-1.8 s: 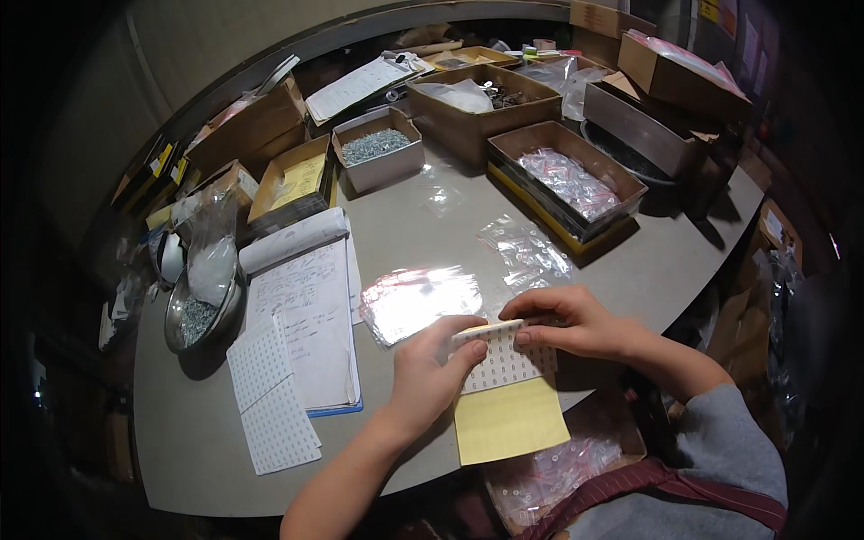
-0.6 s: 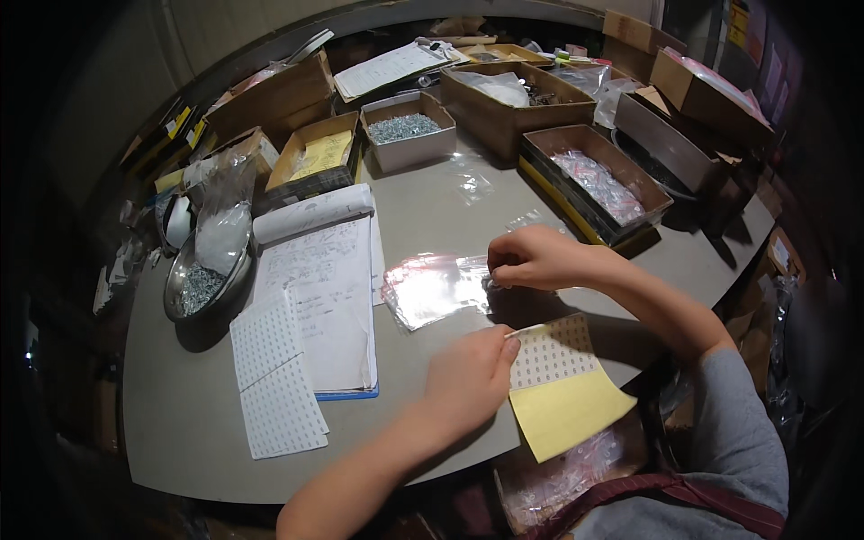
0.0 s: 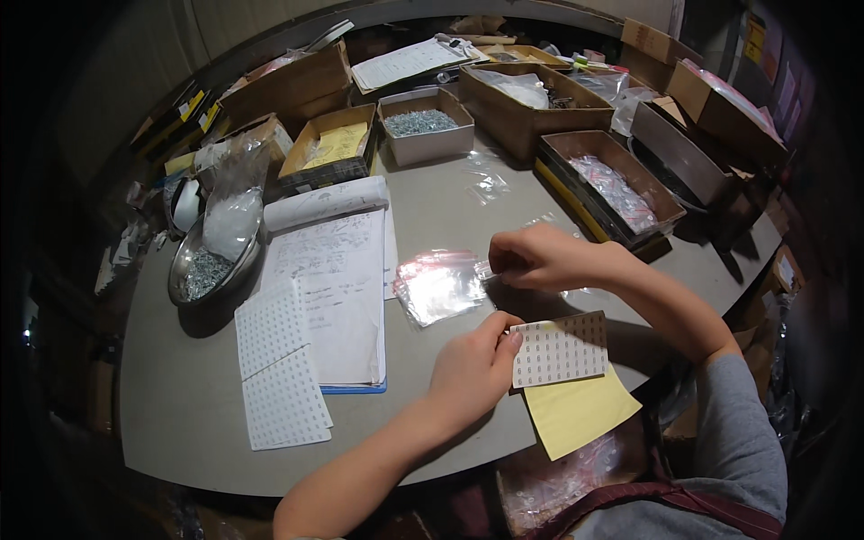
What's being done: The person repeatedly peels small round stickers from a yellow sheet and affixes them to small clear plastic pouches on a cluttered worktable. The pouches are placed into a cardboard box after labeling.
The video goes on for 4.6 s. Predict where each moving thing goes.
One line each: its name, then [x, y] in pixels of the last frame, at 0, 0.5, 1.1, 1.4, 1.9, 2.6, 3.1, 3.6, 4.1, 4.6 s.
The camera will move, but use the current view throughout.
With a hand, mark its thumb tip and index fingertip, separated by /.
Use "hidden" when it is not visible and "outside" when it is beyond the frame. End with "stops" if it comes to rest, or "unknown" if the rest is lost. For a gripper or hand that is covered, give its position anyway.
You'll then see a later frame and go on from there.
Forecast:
yellow sticker sheet: [570, 382] [565, 381] [558, 400] [549, 386] [551, 388] [548, 384] [550, 387] [545, 391] [547, 384] [532, 389]
small clear plastic pouch: [486, 274] [504, 270] hidden hidden hidden hidden hidden hidden hidden hidden
small clear plastic pouch: hidden hidden [472, 249] [473, 244] [477, 229] stops
small clear plastic pouch: hidden hidden hidden hidden [481, 268] [504, 266] [535, 254] hidden hidden hidden
small clear plastic pouch: hidden hidden hidden hidden hidden hidden hidden [460, 273] [524, 260] [528, 257]
left hand: [517, 335]/[516, 328] [507, 325]/[503, 331] [502, 326]/[500, 340] [499, 327]/[492, 313] [497, 336]/[489, 321] [497, 325]/[489, 316] [492, 321]/[489, 316] [492, 335]/[488, 323] [490, 322]/[488, 314] [513, 328]/[504, 317]
right hand: [511, 279]/[506, 265] [526, 292]/[531, 274] [538, 345]/[536, 331] [487, 263]/[490, 261] [494, 275]/[511, 256] [515, 264]/[524, 243] [519, 329]/[513, 314] [481, 273]/[485, 261] [540, 282]/[546, 270] [556, 328]/[537, 312]

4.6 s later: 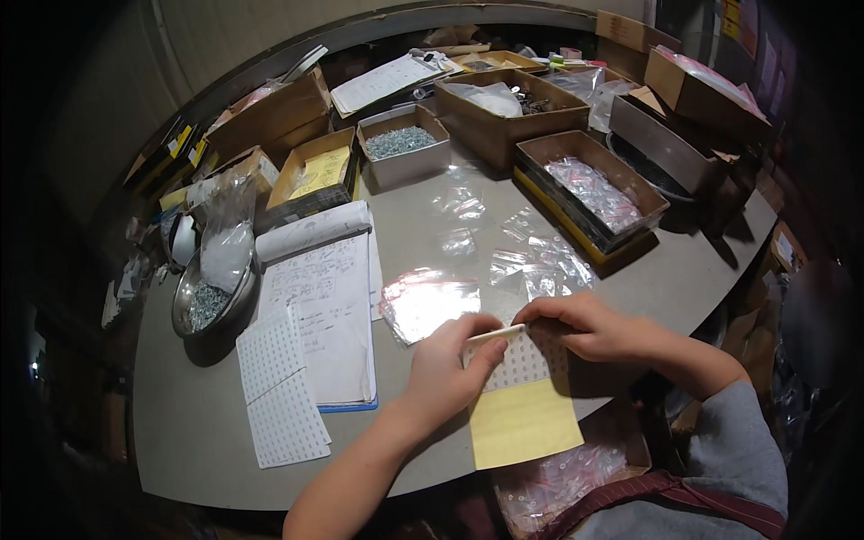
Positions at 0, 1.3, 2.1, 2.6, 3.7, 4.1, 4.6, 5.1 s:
yellow sticker sheet: [521, 397] [540, 400] [505, 401] [517, 410] [538, 408] [546, 411] [546, 413] [553, 410]
small clear plastic pouch: hidden [467, 284] [506, 273] [506, 273] hidden hidden hidden hidden
small clear plastic pouch: hidden hidden hidden hidden [470, 292] [485, 292] [498, 295] hidden
left hand: [496, 339]/[488, 329] [500, 344]/[492, 346] [486, 334]/[482, 337] [482, 339]/[476, 342] [492, 371]/[490, 352] [496, 364]/[492, 346] [495, 366]/[490, 348] [500, 370]/[494, 355]
right hand: [543, 335]/[522, 321] [486, 287]/[499, 271] [528, 337]/[519, 324] [521, 345]/[516, 334] [490, 292]/[491, 278] [514, 310]/[512, 297] [518, 318]/[526, 300] [493, 292]/[488, 278]

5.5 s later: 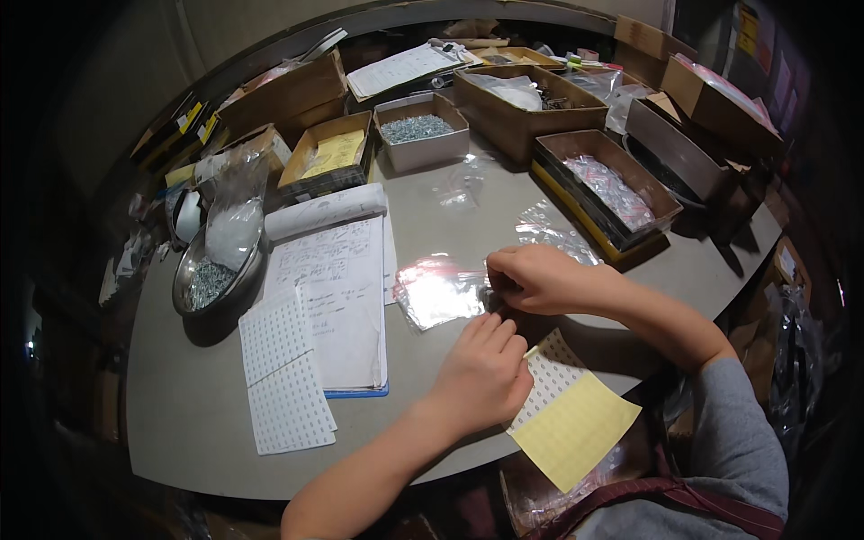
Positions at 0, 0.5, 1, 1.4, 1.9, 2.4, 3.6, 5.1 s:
yellow sticker sheet: [568, 410] [559, 394] [540, 411] [542, 407] [539, 415] [547, 455] [557, 446] [537, 428]
small clear plastic pouch: [475, 288] [531, 267] [531, 267] hidden hidden hidden hidden hidden
left hand: [520, 368]/[514, 357] [513, 348]/[512, 335] [515, 344]/[507, 344] [504, 337]/[494, 343] [515, 352]/[508, 347] [544, 390]/[541, 372] [542, 383]/[540, 358] [509, 364]/[507, 350]
right hand: [502, 298]/[504, 280] [560, 295]/[558, 278] [552, 339]/[540, 325] [556, 322]/[549, 307] [582, 292]/[578, 283] [554, 301]/[542, 285] [545, 270]/[544, 240] [516, 290]/[514, 278]

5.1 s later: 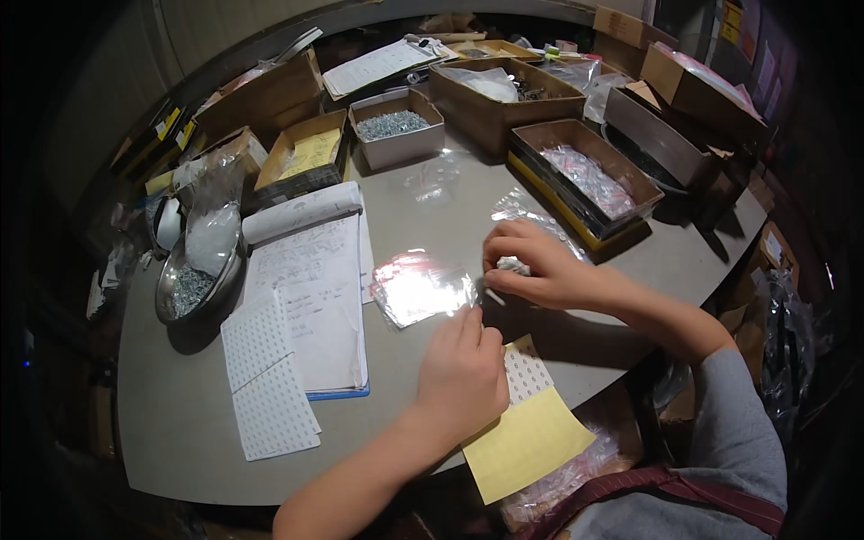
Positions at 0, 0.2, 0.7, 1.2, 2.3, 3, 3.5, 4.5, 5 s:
yellow sticker sheet: [524, 423] [525, 423] [528, 397] [552, 353] [515, 382] [526, 399] [530, 378] [557, 387] [547, 378]
small clear plastic pouch: hidden hidden hidden hidden hidden hidden hidden [436, 280] [474, 267]
left hand: [492, 359]/[489, 345] [493, 364]/[489, 349] [489, 336]/[482, 334] [474, 286]/[505, 325] [489, 340]/[498, 307] [489, 330]/[486, 320] [475, 316]/[477, 333] [501, 332]/[496, 325] [482, 320]/[476, 323]
right hand: [495, 284]/[493, 271] [462, 290]/[463, 275] [539, 337]/[508, 290] [564, 303]/[547, 290] [547, 336]/[530, 300] [522, 326]/[514, 307] [508, 312]/[500, 299] [465, 272]/[458, 257] [513, 309]/[499, 292]

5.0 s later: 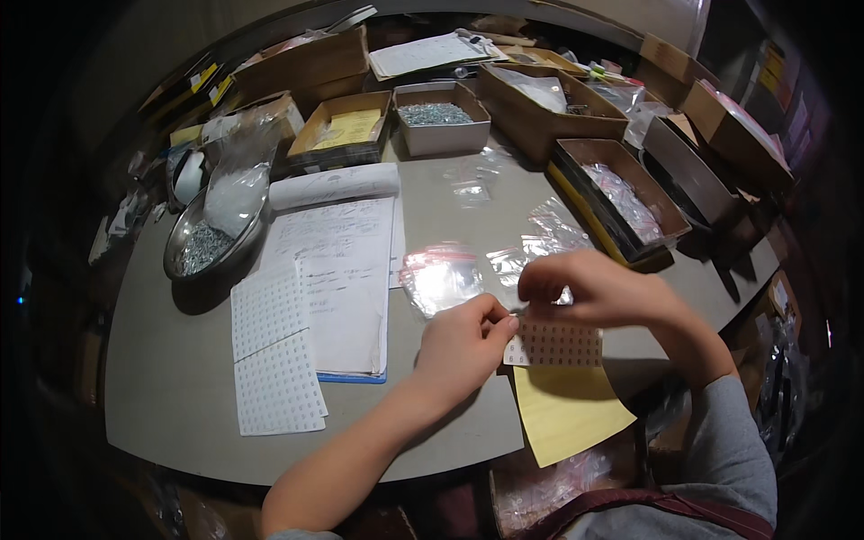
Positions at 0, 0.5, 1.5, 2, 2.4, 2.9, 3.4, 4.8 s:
yellow sticker sheet: [564, 389] [571, 393] [573, 409] [575, 407] [570, 396] [580, 393] [577, 394] [548, 413]
small clear plastic pouch: hidden hidden hidden [465, 277] [510, 259] [513, 259] hidden hidden
left hand: [510, 322]/[501, 324] [510, 318]/[506, 334] [528, 344]/[517, 343] [534, 345]/[523, 344] [524, 327]/[514, 326] [509, 330]/[515, 320] [519, 333]/[517, 326] [505, 327]/[499, 331]
right hand: [542, 316]/[531, 297] [545, 336]/[528, 321] [523, 262]/[546, 242] [486, 272]/[479, 257] [526, 275]/[531, 261] [545, 339]/[530, 319] [498, 257]/[513, 243] [545, 341]/[531, 327]

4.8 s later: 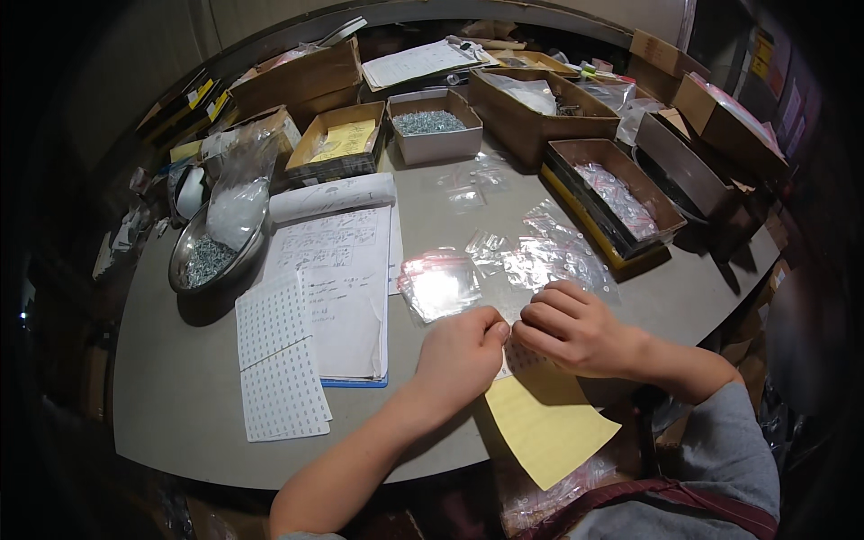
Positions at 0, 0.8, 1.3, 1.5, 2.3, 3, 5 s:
yellow sticker sheet: [547, 412] [554, 403] [560, 405] [562, 405] [554, 403] [552, 392] [540, 399]
small clear plastic pouch: hidden [477, 278] [466, 281] [486, 275] [516, 271] hidden hidden
left hand: [500, 328]/[496, 334] [503, 353]/[500, 333] [511, 356]/[508, 341] [508, 356]/[507, 335] [497, 359]/[502, 335] [494, 344]/[493, 329] [498, 339]/[496, 327]
right hand: [542, 341]/[527, 328] [500, 289]/[511, 271] [490, 288]/[486, 276] [518, 272]/[519, 260] [551, 339]/[538, 324] [493, 278]/[496, 272] [563, 324]/[557, 314]

